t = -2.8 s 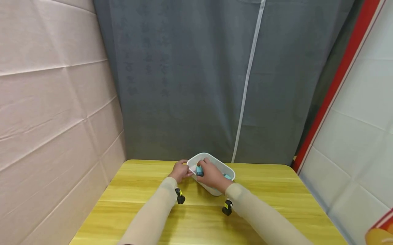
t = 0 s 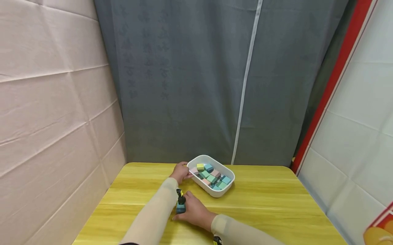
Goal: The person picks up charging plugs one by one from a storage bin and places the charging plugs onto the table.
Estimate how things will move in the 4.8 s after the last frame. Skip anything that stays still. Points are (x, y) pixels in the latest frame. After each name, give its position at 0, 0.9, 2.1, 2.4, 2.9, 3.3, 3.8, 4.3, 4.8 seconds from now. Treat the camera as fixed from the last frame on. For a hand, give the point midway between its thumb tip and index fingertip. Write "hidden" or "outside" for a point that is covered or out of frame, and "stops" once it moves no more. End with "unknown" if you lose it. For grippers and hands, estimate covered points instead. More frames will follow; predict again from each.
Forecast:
right hand: (174, 212) (186, 207) (197, 172) (194, 172) (193, 173) (191, 176) (193, 175) stops

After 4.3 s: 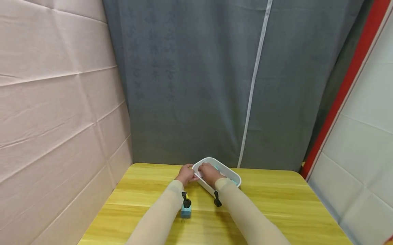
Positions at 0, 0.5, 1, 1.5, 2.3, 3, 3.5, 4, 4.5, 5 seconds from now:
pink charging plug: (200, 174) (201, 174) (203, 173) (204, 174) (209, 176) (204, 190) (200, 203) (198, 210) (196, 212) (195, 212)
right hand: (198, 176) (198, 175) (199, 175) (202, 177) (207, 178) (201, 193) (198, 206) (195, 213) (192, 215) (192, 216)

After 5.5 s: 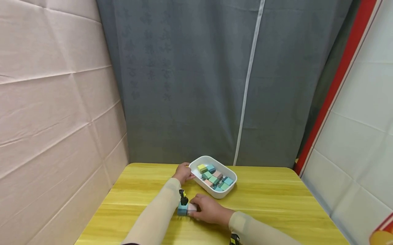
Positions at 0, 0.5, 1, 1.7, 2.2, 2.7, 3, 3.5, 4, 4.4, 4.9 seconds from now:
right hand: (189, 213) (196, 193) (205, 174) (203, 178) (203, 178) (203, 178) (203, 178) (203, 176) (204, 173) (204, 175) (201, 184)

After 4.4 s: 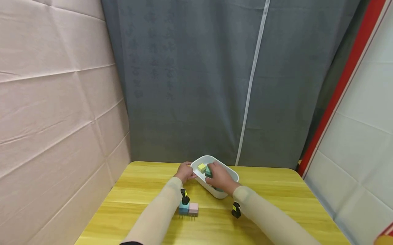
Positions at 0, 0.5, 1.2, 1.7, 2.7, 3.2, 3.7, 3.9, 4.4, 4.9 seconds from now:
green charging plug: (208, 173) (206, 182) (205, 191) (204, 201) (203, 208) stops
right hand: (206, 175) (202, 184) (200, 194) (200, 203) (198, 211) (198, 214) (198, 215) (198, 215) (198, 213) (201, 197)

